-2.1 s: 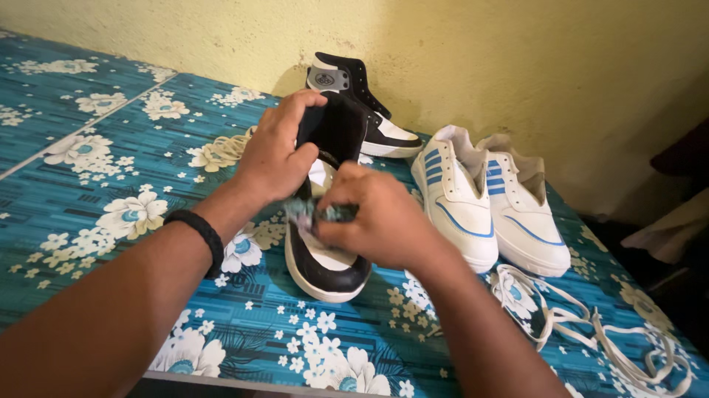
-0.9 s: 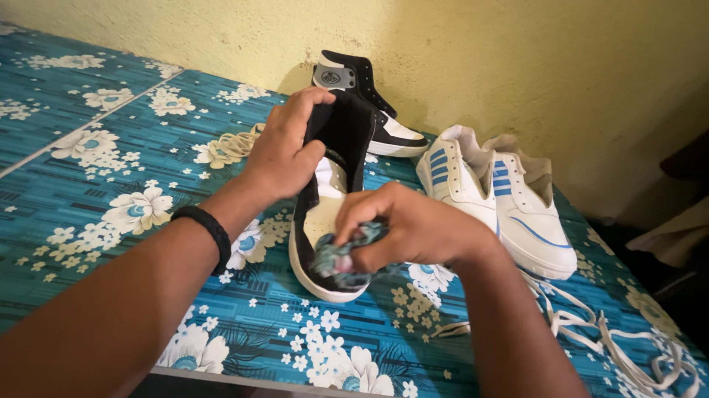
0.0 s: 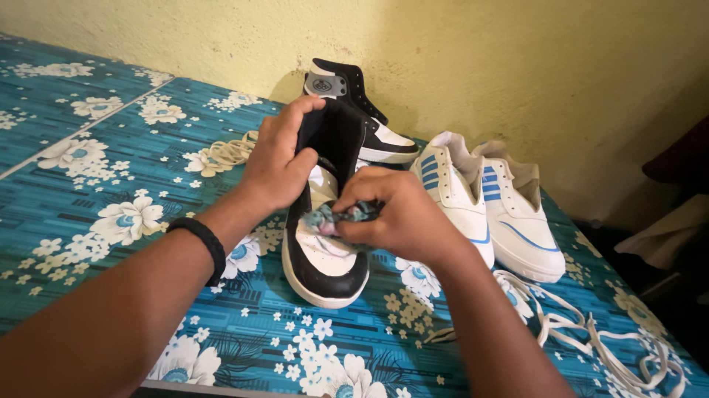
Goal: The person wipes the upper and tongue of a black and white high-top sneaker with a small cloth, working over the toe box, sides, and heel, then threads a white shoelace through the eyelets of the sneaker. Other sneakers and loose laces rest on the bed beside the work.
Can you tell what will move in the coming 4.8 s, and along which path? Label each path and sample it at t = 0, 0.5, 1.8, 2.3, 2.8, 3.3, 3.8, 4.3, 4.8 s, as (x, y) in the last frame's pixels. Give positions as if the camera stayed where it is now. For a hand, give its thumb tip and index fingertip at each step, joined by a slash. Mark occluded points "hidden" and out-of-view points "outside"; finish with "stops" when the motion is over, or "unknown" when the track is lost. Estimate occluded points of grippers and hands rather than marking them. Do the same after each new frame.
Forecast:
small teal patterned cloth: (336, 218) (326, 249) (334, 230) (329, 250) (341, 223) (351, 238) (338, 228) (327, 220) (330, 204)
right hand: (336, 237)/(339, 217) (328, 269)/(330, 254) (326, 242)/(329, 232) (322, 260)/(322, 250) (350, 219)/(326, 204) (356, 274)/(333, 249) (332, 264)/(337, 247) (322, 250)/(333, 231) (320, 228)/(337, 219)

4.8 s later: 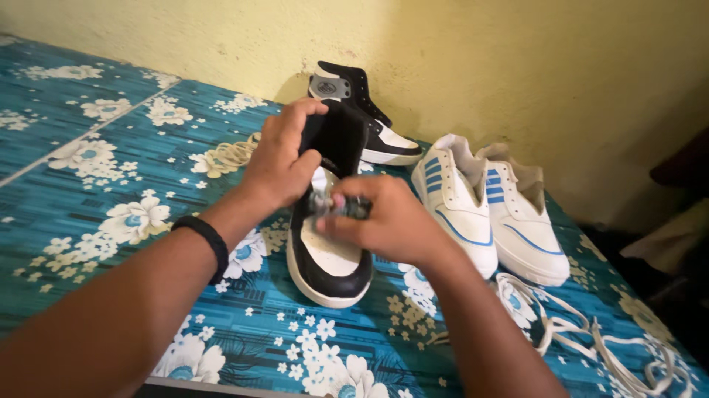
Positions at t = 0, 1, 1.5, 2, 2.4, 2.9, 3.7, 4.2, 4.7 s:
small teal patterned cloth: (335, 206) (337, 203) (318, 239) (346, 226) (331, 260) (373, 255) (363, 196) (338, 231) (339, 262)
left hand: (310, 152)/(319, 107) (315, 158)/(321, 108) (333, 164)/(324, 110) (329, 161)/(323, 111) (315, 153)/(322, 109) (317, 151)/(323, 107) (314, 149)/(323, 108) stops
right hand: (325, 229)/(341, 220) (324, 222)/(329, 201) (314, 263)/(319, 249) (344, 248)/(344, 238) (335, 284)/(349, 268) (377, 280)/(361, 255) (383, 196)/(369, 174) (343, 248)/(338, 234) (354, 268)/(333, 244)

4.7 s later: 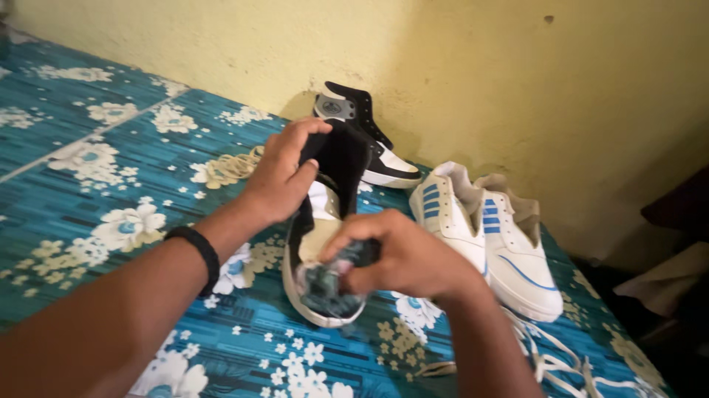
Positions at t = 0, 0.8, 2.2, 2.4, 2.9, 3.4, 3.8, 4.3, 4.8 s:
small teal patterned cloth: (331, 282) (346, 261) (359, 265) (369, 239) (350, 233) (338, 218) (363, 267) (345, 265) (333, 260)
right hand: (346, 289)/(326, 263) (363, 258)/(343, 238) (351, 294)/(337, 263) (360, 257)/(362, 231) (337, 247)/(335, 226) (337, 232)/(342, 211) (354, 278)/(347, 260) (354, 271)/(329, 269) (356, 274)/(332, 283)

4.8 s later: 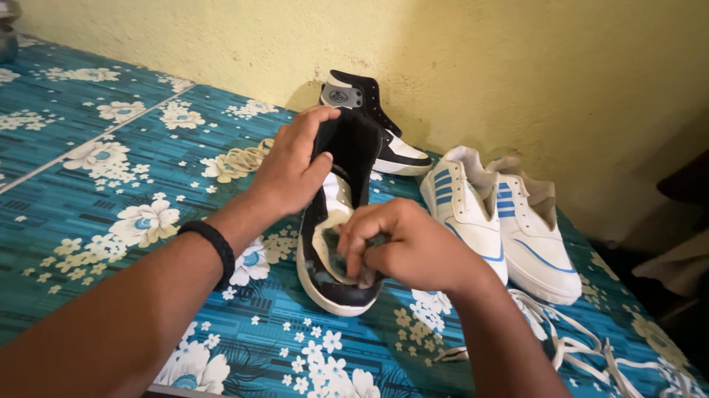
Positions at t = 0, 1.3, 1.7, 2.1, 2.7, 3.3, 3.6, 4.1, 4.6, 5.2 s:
small teal patterned cloth: (346, 250) (335, 227) (340, 252) (347, 244) (337, 243) (327, 218) (313, 283) (317, 256) (326, 215) (329, 196)
right hand: (369, 263)/(345, 272) (332, 230)/(334, 199) (370, 253)/(325, 241) (344, 268)/(343, 252) (367, 240)/(322, 216) (336, 241)/(324, 209) (350, 291)/(322, 275) (366, 265)/(337, 262) (351, 238)/(339, 218) (351, 218)/(335, 176)

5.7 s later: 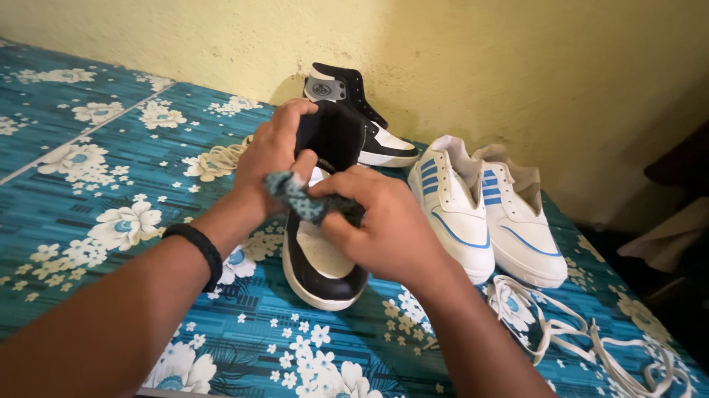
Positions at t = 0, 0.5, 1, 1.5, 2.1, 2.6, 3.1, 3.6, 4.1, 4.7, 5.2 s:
black and white high-top sneaker: (321, 219) (321, 204) (321, 203) (317, 207) (325, 212) (325, 211) (327, 207) (324, 202) (324, 210) stops
small teal patterned cloth: (301, 198) (308, 217) (318, 229) (311, 223) (342, 143) (321, 178) (331, 142) (324, 233) (322, 182) (323, 184) (347, 148)
left hand: (308, 157)/(309, 107) (307, 156)/(308, 107) (311, 145)/(317, 132) (324, 181)/(322, 162) (347, 122)/(347, 117) (348, 115)/(347, 116) (347, 104)/(349, 110) (350, 115)/(355, 114) (351, 141)/(346, 138) (357, 132)/(349, 116) (343, 135)/(361, 125)
right hand: (333, 221)/(317, 197) (322, 234)/(321, 223) (316, 246)/(319, 227) (314, 247)/(319, 224) (343, 157)/(355, 133) (336, 204)/(330, 189) (342, 138)/(343, 116) (344, 236)/(332, 224) (338, 195)/(335, 187) (318, 202)/(334, 189) (346, 165)/(358, 150)

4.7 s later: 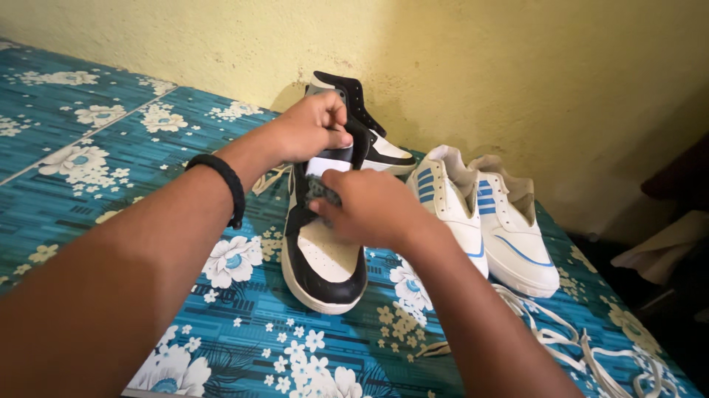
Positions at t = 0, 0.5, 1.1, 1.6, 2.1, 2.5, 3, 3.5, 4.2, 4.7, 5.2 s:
black and white high-top sneaker: (322, 216) (323, 215) (324, 211) (325, 216) (327, 216) (306, 223) (301, 219) (302, 220) (314, 223) (314, 224) (304, 216)
small teal patterned cloth: (320, 190) (345, 155) (350, 242) (372, 227) (368, 204) (360, 192) (340, 197) (322, 209) (394, 171) (395, 171) (340, 241)
left hand: (355, 140)/(347, 123) (341, 142)/(360, 133) (344, 139)/(348, 141) (341, 137)/(344, 141) (362, 178)/(302, 117) (337, 174)/(332, 130) (328, 160)/(330, 136) (331, 169)/(331, 141) (345, 184)/(346, 143) (345, 183)/(345, 140) (335, 161)/(310, 123)
right hand: (315, 207)/(332, 195) (344, 172)/(356, 158) (351, 249)/(342, 249) (362, 228)/(360, 230) (358, 206)/(366, 188) (352, 210)/(364, 190) (339, 229)/(335, 203) (330, 226)/(323, 205) (392, 176)/(396, 151) (391, 173)/(395, 159) (331, 238)/(326, 225)

